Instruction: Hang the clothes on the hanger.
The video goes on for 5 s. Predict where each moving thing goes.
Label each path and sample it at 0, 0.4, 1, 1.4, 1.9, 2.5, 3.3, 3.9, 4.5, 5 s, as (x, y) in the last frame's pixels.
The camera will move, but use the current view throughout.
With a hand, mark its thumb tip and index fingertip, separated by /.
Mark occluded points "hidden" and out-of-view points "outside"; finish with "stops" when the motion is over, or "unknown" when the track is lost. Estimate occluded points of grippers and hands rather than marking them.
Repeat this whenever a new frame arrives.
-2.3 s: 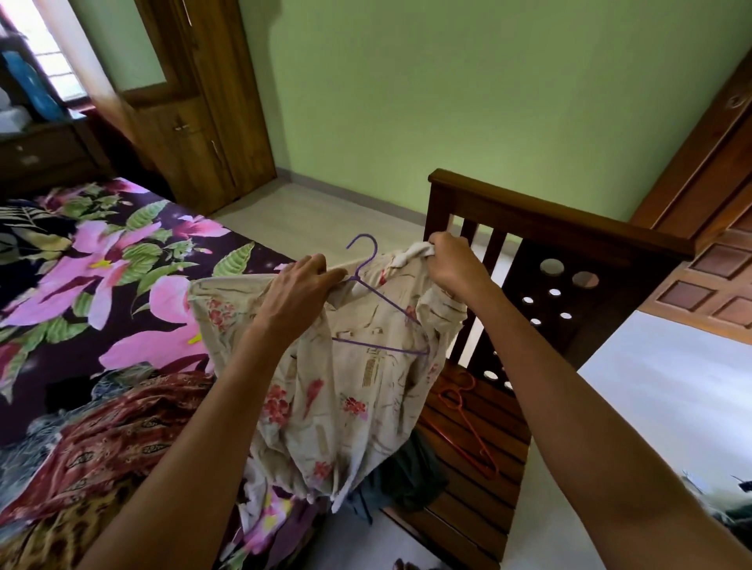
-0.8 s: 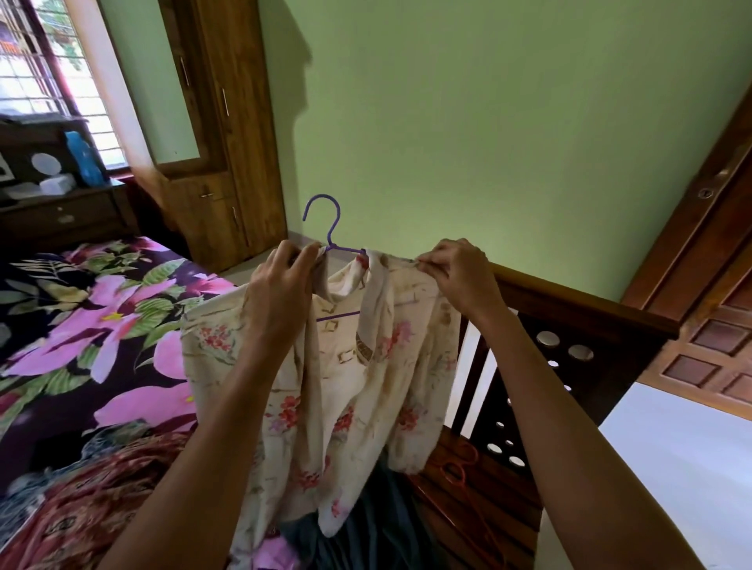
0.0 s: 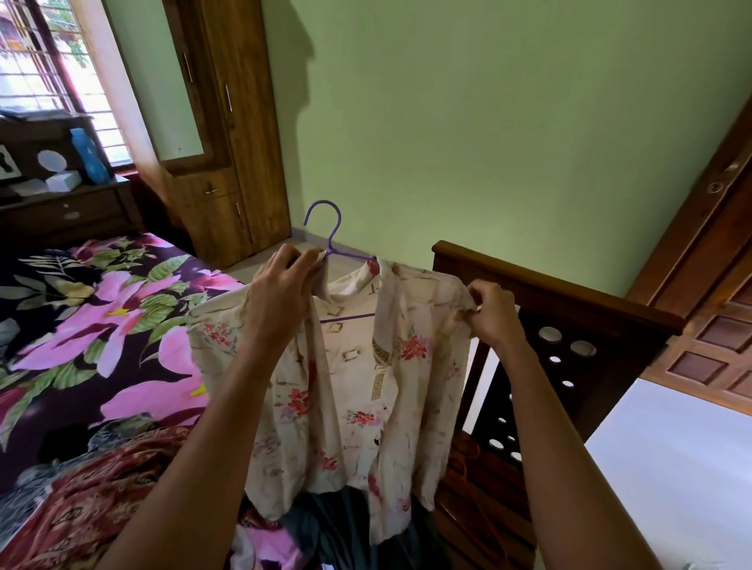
cream floral shirt: (347, 382) (342, 387) (342, 398) (357, 400) (372, 370) (355, 371) (365, 376) (338, 424) (307, 430) (315, 449)
thin purple hanger: (334, 261) (337, 272) (353, 283) (360, 253) (383, 251) (358, 249) (369, 243) (313, 324) (281, 348) (265, 371)
left hand: (320, 265)/(316, 256) (319, 278)/(317, 264) (336, 290)/(336, 274) (320, 284)/(323, 256) (328, 295)/(324, 271) (300, 255)/(302, 252) (323, 266)/(314, 274) (284, 342)/(279, 344) (252, 344)/(247, 348) (257, 375)/(250, 364)
right hand: (459, 305)/(460, 302) (458, 274)/(445, 273) (379, 294)/(378, 288) (370, 270)/(370, 267) (401, 254)/(401, 253) (414, 267)/(416, 263) (400, 237)/(399, 225) (331, 305)/(327, 303) (282, 318)/(285, 325) (277, 363)/(279, 352)

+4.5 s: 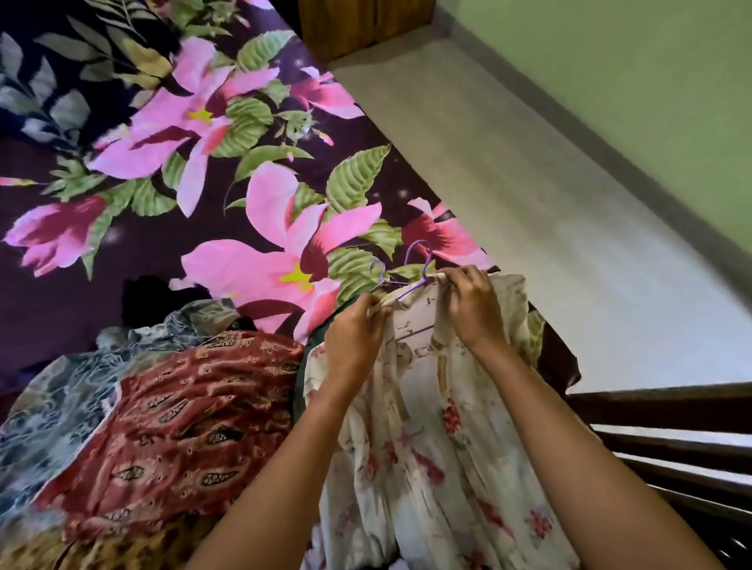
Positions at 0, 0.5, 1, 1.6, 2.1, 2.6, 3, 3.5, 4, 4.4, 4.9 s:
cream floral shirt: (429, 429) (419, 408) (428, 422) stops
thin purple hanger: (417, 288) (376, 280) stops
red paisley top: (182, 423) (182, 423) (182, 423) (182, 423) (182, 423) (182, 415) (213, 409) (207, 401) (196, 504) outside outside
left hand: (386, 304)/(375, 304) (371, 306)/(363, 283) (387, 373)/(381, 357) outside outside (22, 539)/(42, 505) (48, 519)/(66, 493) (17, 443)/(46, 439) outside unknown
right hand: (450, 275)/(442, 273) (400, 294)/(405, 272) (431, 380)/(440, 353) outside outside (59, 523)/(68, 505) (97, 491)/(98, 475) (97, 394)/(113, 382) outside unknown

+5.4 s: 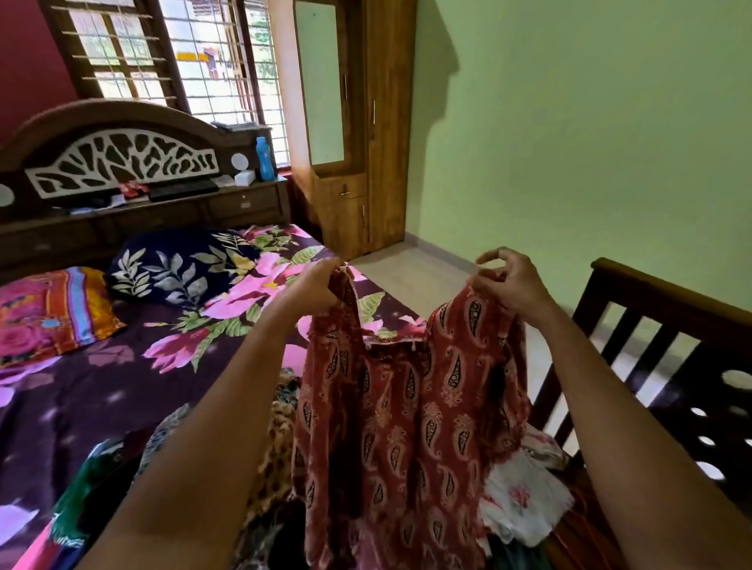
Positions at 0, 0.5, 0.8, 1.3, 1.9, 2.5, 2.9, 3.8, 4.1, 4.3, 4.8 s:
red paisley top: (405, 417) (387, 436) (416, 453) (440, 522) (493, 491) (495, 494) (494, 491) (416, 515) (404, 512) (406, 515) (411, 514)
red plastic hanger: hidden (587, 546) (587, 546) (587, 546) (587, 546) (580, 543) (593, 525) (492, 412) (456, 396) (445, 394) (439, 394)
left hand: (333, 302)/(343, 274) (352, 305)/(358, 308) (398, 284)/(396, 288) (488, 402)/(483, 396) (530, 412)/(523, 407) (518, 435)/(512, 429) (521, 435)/(514, 427) (357, 409)/(360, 402) (348, 421)/(345, 417) (336, 425)/(336, 419) (339, 426)/(333, 422)
right hand: (465, 280)/(475, 262) (457, 331)/(453, 333) (471, 305)/(464, 303) (539, 442)/(536, 440) (595, 516)/(590, 514) (590, 536)/(592, 527) (597, 497)/(603, 518) (501, 390)/(503, 390) (460, 372)/(467, 377) (449, 370)/(456, 376) (440, 370)/(446, 380)

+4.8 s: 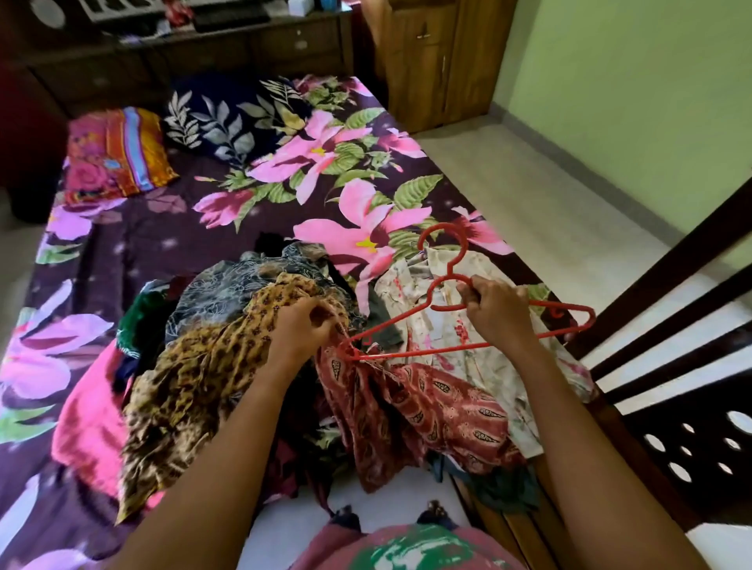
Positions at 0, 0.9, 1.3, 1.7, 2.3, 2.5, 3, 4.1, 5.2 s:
red paisley top: (399, 411) (412, 406) (408, 408) (414, 403) (422, 307) (436, 291) (405, 291) (412, 318) (394, 317)
red plastic hanger: (452, 308) (463, 317) (474, 312) (461, 316) (513, 157) (511, 118) (463, 114) (410, 148) (421, 165)
left hand: (333, 317)/(328, 312) (362, 322)/(340, 317) (364, 319)/(343, 327) (370, 313)/(351, 321) (458, 130)/(450, 124) (465, 105)/(449, 107) (416, 89)/(407, 90) (371, 141)/(361, 147) (381, 151)/(371, 149)
right hand: (462, 280)/(469, 292) (471, 294)/(477, 298) (479, 287)/(485, 298) (466, 296)/(471, 300) (524, 149)/(516, 169) (514, 112)/(516, 128) (433, 237)/(430, 244) (491, 279)/(495, 248) (479, 319)/(496, 330)

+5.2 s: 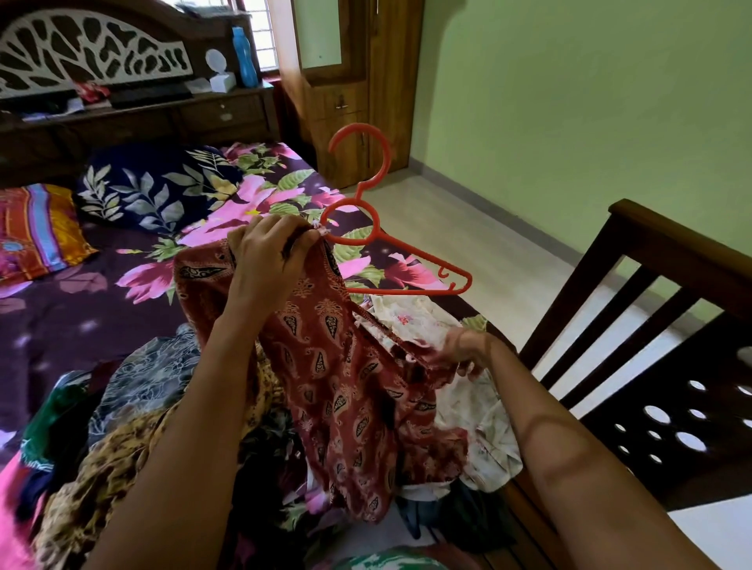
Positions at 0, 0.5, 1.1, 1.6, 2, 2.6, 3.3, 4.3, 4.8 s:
red paisley top: (347, 376) (366, 380) (371, 321) (349, 285) (338, 315) (345, 320) (359, 321) (332, 328) (320, 330)
red plastic hanger: (353, 235) (360, 257) (353, 146) (298, 92) (303, 135) (345, 166) (365, 143) (339, 114) (336, 117)
left hand: (314, 228)/(306, 224) (327, 253)/(318, 249) (305, 143)/(300, 147) (249, 97)/(252, 99) (253, 137)/(255, 138) (298, 166)/(298, 162) (263, 178)/(259, 177) (182, 84)/(196, 121) (178, 93)/(193, 126)
right hand: (427, 362)/(444, 371) (472, 316)/(468, 276) (411, 150)/(415, 120) (449, 77)/(466, 40) (436, 173)/(464, 151) (417, 171)/(414, 182) (409, 147)/(416, 135) (392, 144)/(399, 156) (428, 174)/(428, 171)

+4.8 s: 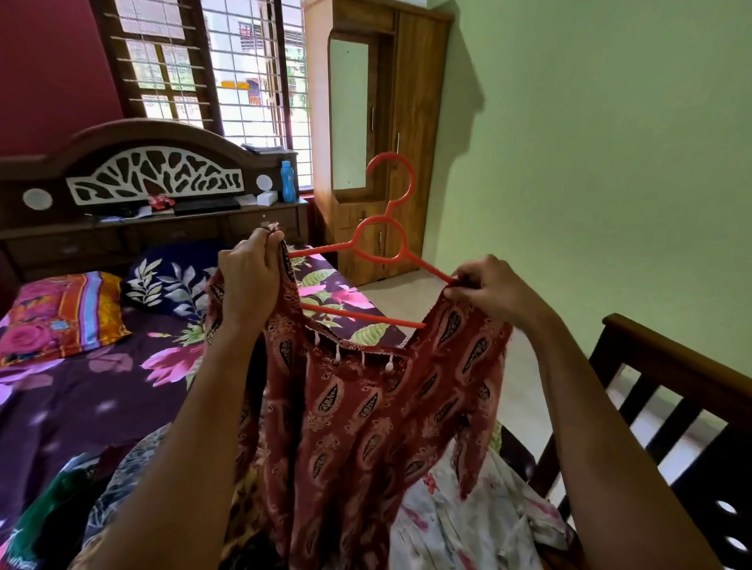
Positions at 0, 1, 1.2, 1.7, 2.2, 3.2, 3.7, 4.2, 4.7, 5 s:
red paisley top: (353, 417) (389, 413) (386, 410) (383, 401) (399, 440) hidden outside (443, 540) (419, 456) (414, 473)
red plastic hanger: (378, 249) (406, 243) (395, 242) (398, 232) (424, 280) outside (563, 502) (456, 399) (407, 380) (396, 409)
left hand: (271, 231)/(274, 251) (348, 254)/(342, 256) (337, 250)/(329, 254) (355, 237)/(345, 227) (354, 306)/(349, 291) outside outside/(454, 530) (409, 423)/(404, 412) (379, 389)/(377, 387) (383, 417)/(380, 403)
right hand: (445, 291)/(445, 289) (435, 221)/(442, 219) (427, 244)/(429, 256) (451, 247)/(440, 228) (486, 292)/(478, 279) outside (649, 529)/(612, 479) (500, 406)/(487, 393) (436, 387)/(426, 380) (414, 412)/(410, 407)

